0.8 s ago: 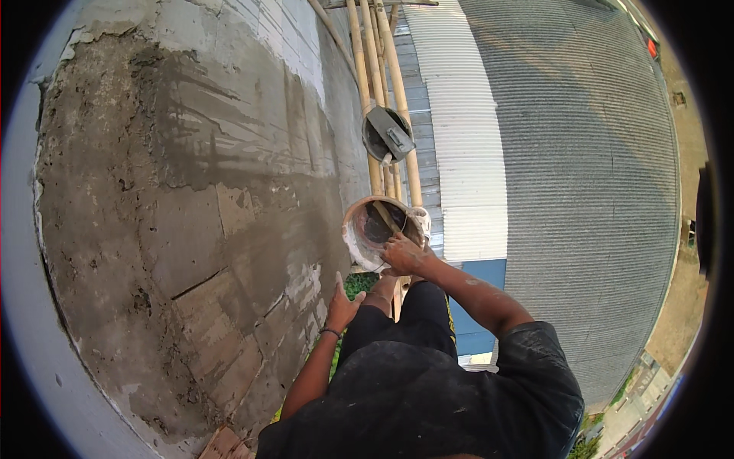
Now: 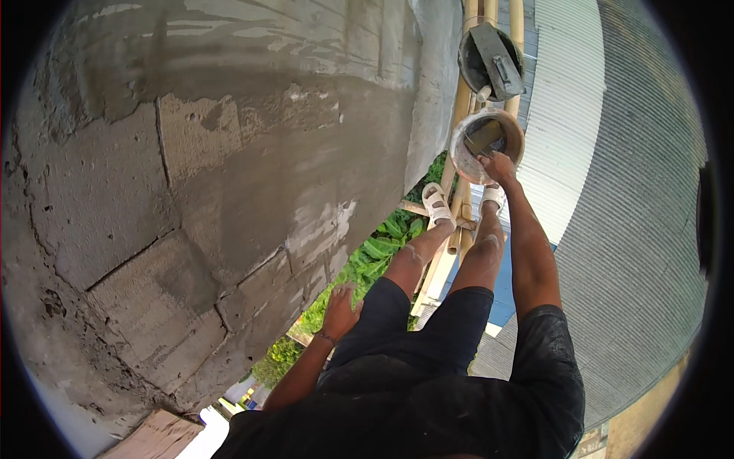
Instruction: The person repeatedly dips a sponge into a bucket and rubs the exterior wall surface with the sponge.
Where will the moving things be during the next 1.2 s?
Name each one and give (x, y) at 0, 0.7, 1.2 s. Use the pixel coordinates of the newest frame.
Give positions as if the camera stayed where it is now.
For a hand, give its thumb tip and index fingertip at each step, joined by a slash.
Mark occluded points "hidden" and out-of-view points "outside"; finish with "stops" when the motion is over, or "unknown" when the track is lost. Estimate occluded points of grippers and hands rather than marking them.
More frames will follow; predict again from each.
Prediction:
left hand: (361, 302)/(353, 285) (378, 311)/(372, 296) (368, 288)/(363, 270)
right hand: (478, 157)/(488, 159) (471, 148)/(475, 151) (480, 174)/(496, 163)

